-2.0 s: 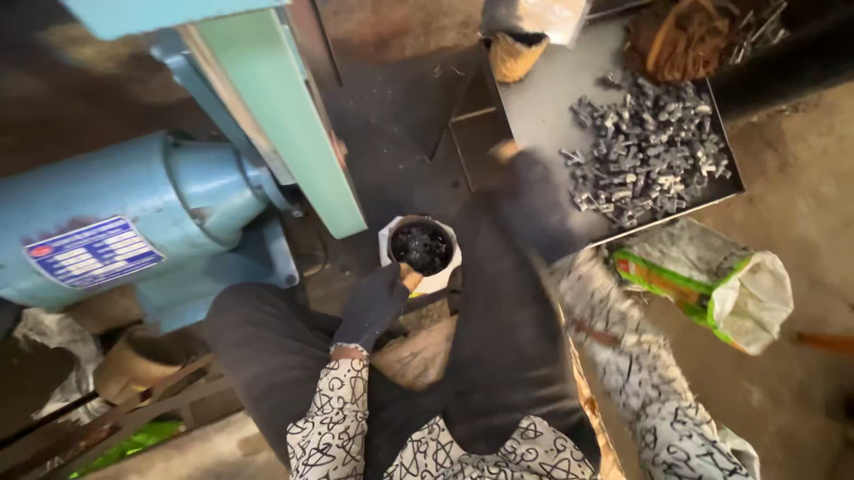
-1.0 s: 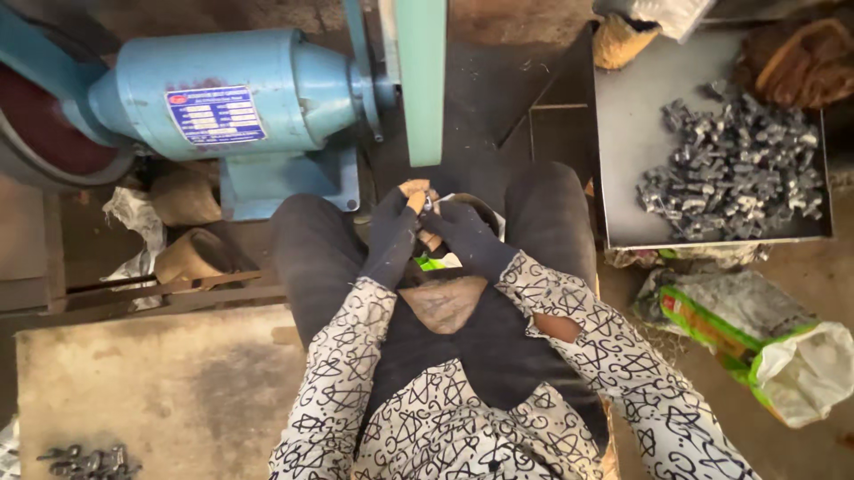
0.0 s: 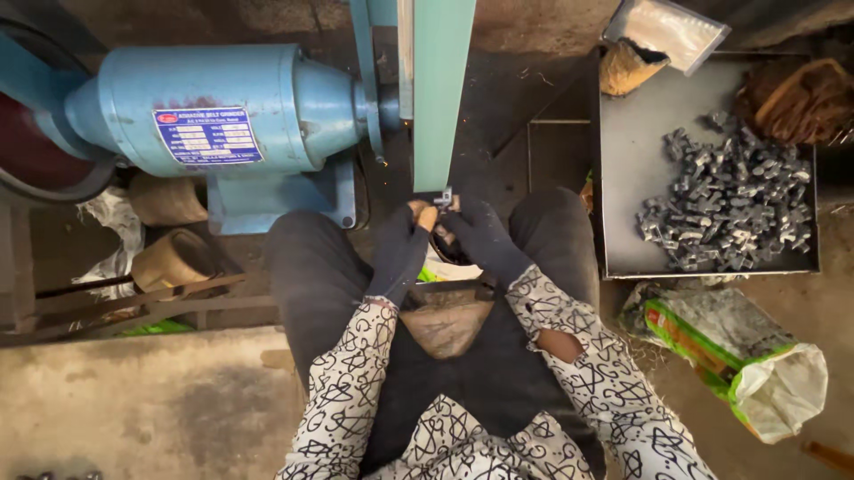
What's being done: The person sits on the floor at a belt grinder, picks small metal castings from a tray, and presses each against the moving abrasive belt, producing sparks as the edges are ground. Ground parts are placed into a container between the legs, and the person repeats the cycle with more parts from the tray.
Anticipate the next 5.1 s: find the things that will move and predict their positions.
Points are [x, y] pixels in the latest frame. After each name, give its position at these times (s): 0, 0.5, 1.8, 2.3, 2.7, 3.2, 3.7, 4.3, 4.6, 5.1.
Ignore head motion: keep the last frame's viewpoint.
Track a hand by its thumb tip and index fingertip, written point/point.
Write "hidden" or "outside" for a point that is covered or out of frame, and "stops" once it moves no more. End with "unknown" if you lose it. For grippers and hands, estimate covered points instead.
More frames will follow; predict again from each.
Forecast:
small metal casting: [444, 199] [448, 196] [450, 213] [442, 207] [451, 196] [471, 219] hidden hidden hidden hidden
small metal casting: hidden hidden hidden hidden hidden hidden hidden [430, 227] [433, 199] [435, 204]
left hand: [429, 213]/[428, 207] [433, 213]/[433, 204] [435, 212]/[438, 205] [430, 214]/[428, 200] [437, 207]/[441, 207] [455, 246]/[450, 245] [469, 245]/[468, 241] [416, 214]/[425, 205] [420, 206]/[429, 201] [423, 211]/[425, 199]
right hand: [443, 217]/[437, 212] [452, 213]/[447, 204] [459, 221]/[460, 202] [446, 206]/[442, 209] [455, 198]/[450, 198] [552, 207]/[571, 184] [609, 163]/[618, 160] [425, 237]/[419, 241] [430, 216]/[427, 221] [435, 220]/[438, 217]

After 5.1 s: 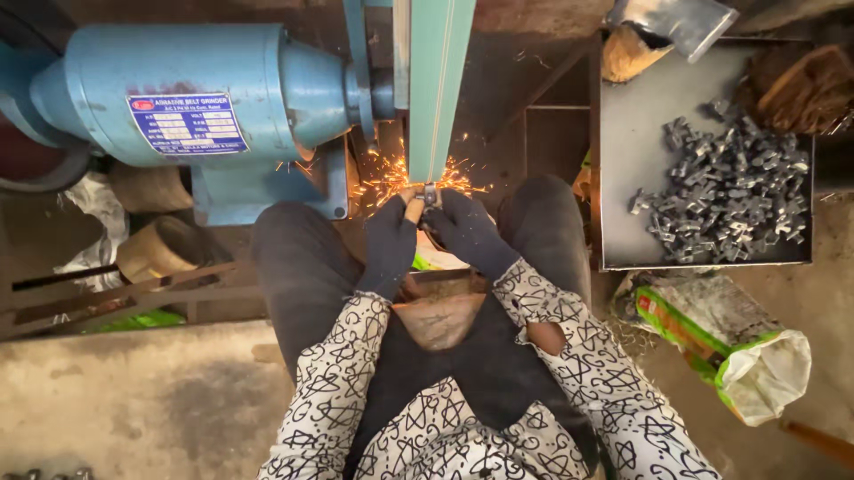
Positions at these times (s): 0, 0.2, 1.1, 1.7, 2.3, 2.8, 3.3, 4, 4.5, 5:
small metal casting: [430, 195] [441, 187] [435, 194] [449, 190] [446, 197] [451, 182] hidden hidden hidden hidden
small metal casting: [640, 203] [640, 203] [640, 203] [640, 203] [640, 203] [640, 203] [545, 210] [414, 221] [428, 188] [430, 195]
left hand: [418, 202]/[419, 190] [426, 200]/[424, 199] [421, 197]/[429, 191] [432, 202]/[431, 192] [421, 200]/[422, 193] [432, 196]/[433, 201] [460, 257]/[452, 246] [410, 200]/[422, 194] [418, 197]/[424, 189] [420, 202]/[422, 190]
right hand: [430, 211]/[432, 208] [438, 203]/[430, 203] [442, 203]/[433, 201] [461, 203]/[456, 194] [448, 198]/[441, 201] [454, 185]/[449, 185] [599, 202]/[631, 184] [436, 223]/[437, 222] [432, 213]/[426, 204] [430, 217]/[432, 208]

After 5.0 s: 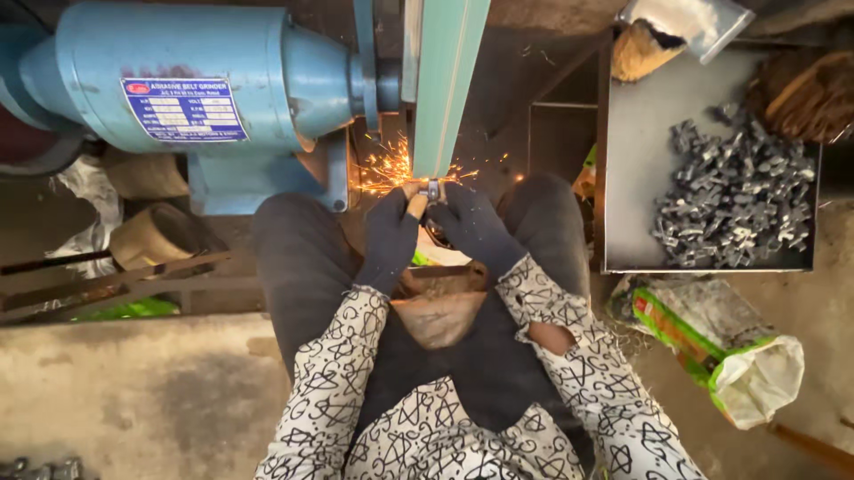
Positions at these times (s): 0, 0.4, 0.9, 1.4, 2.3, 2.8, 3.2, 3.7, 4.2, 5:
small metal casting: [432, 189] [443, 181] [434, 193] [435, 184] [445, 195] [452, 182] [456, 191] hidden hidden hidden
small metal casting: hidden hidden hidden hidden hidden hidden hidden hidden [604, 144] [432, 185]
left hand: [422, 196]/[424, 184] [425, 197]/[424, 200] [428, 198]/[435, 186] [423, 187]/[428, 185] [426, 199]/[420, 181] [435, 194]/[434, 190] [453, 217]/[445, 199] [462, 250]/[447, 228] [464, 222]/[468, 217] [415, 189]/[429, 182]
right hand: [432, 212]/[434, 203] [446, 196]/[444, 192] [444, 211]/[442, 198] [447, 192]/[445, 192] [446, 203]/[442, 208] [455, 190]/[449, 192] [506, 196]/[513, 179] [706, 98]/[728, 88] [612, 149]/[611, 138] [428, 203]/[424, 210]

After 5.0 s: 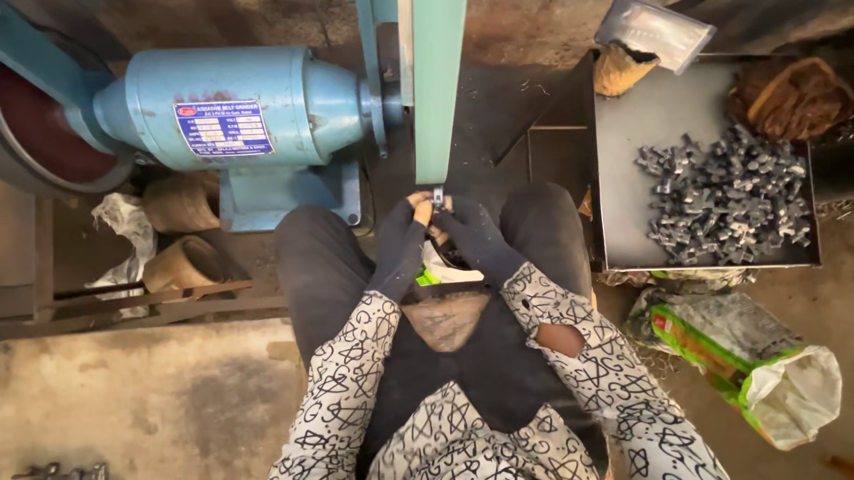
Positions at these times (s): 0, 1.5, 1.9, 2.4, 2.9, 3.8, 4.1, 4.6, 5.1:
small metal casting: [438, 197] [444, 202] [444, 198] [460, 199] [453, 212] [462, 186] hidden hidden hidden
small metal casting: hidden hidden hidden hidden hidden hidden hidden [480, 200] [434, 224]
left hand: [421, 200]/[434, 195] [439, 210]/[443, 199] [428, 203]/[433, 198] [442, 207]/[441, 208] [434, 218]/[432, 204] [440, 209]/[437, 208] [470, 274]/[464, 270] [471, 217]/[482, 221] [423, 211]/[428, 204]
right hand: [434, 214]/[432, 222] [449, 218]/[446, 208] [448, 205]/[446, 211] [465, 209]/[459, 204] [453, 221]/[450, 215] [464, 198]/[459, 194] [609, 172]/[622, 147] [516, 214]/[504, 194] [429, 235]/[425, 243]

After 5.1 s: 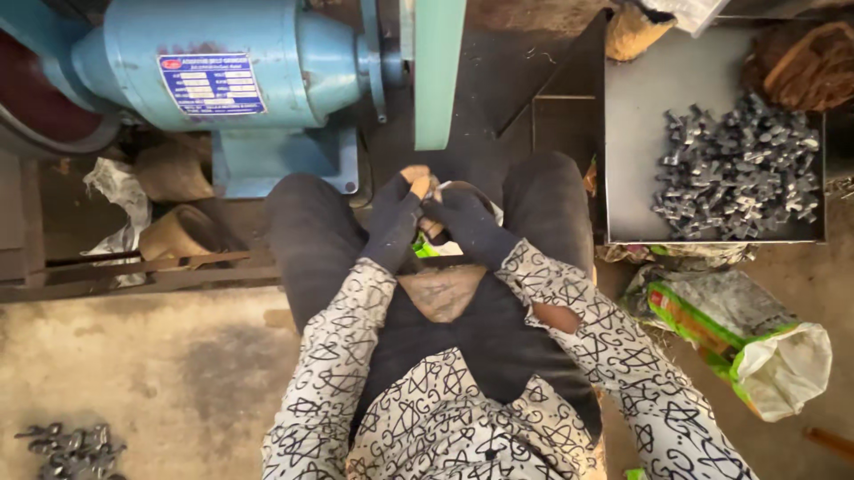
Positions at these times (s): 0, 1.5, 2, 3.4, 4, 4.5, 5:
small metal casting: [432, 192] [448, 166] [439, 162] [445, 159] [476, 178] hidden hidden
left hand: [422, 178]/[427, 172] [436, 180]/[440, 168] [425, 167]/[433, 166] [433, 167]/[437, 171] [463, 206]/[458, 201] [473, 231]/[461, 214] [462, 227]/[450, 212]
right hand: [427, 203]/[423, 211] [452, 179]/[453, 169] [450, 171]/[451, 176] [448, 164]/[450, 168] [527, 158]/[526, 146] [648, 137]/[656, 121] [612, 133]/[620, 121]

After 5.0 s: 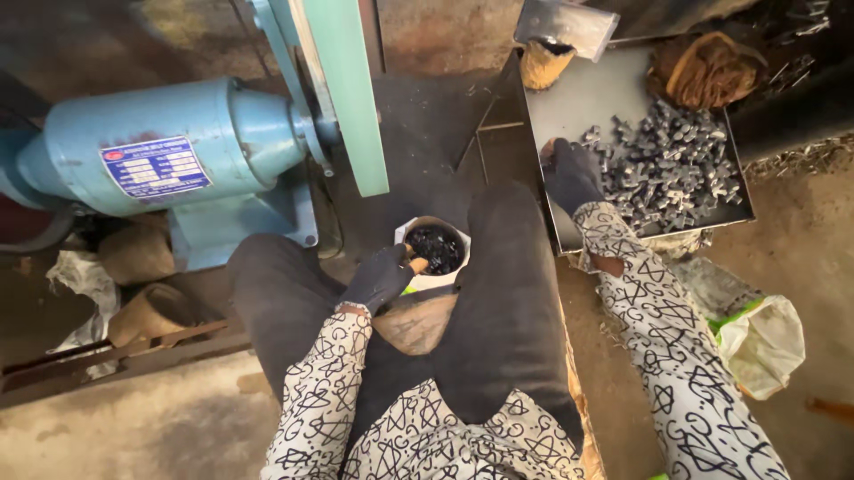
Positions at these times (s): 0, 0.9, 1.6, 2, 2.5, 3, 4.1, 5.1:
small metal casting: [547, 155] [390, 238] [386, 209] [390, 216] [386, 209] [397, 203] [390, 206] [400, 205]
left hand: [421, 261]/[409, 248] [383, 225]/[385, 209] [378, 216]/[387, 211] [378, 223]/[387, 212] [375, 213]/[384, 209] [385, 219]/[390, 217] [379, 214]/[387, 212] [383, 216]/[384, 208]
right hand: [539, 154]/[544, 143] [381, 266]/[377, 261] [385, 228]/[387, 236] [389, 230]/[383, 225] [386, 230]/[385, 227] [399, 216]/[396, 218] [400, 211]/[404, 212] [398, 207]/[399, 212]

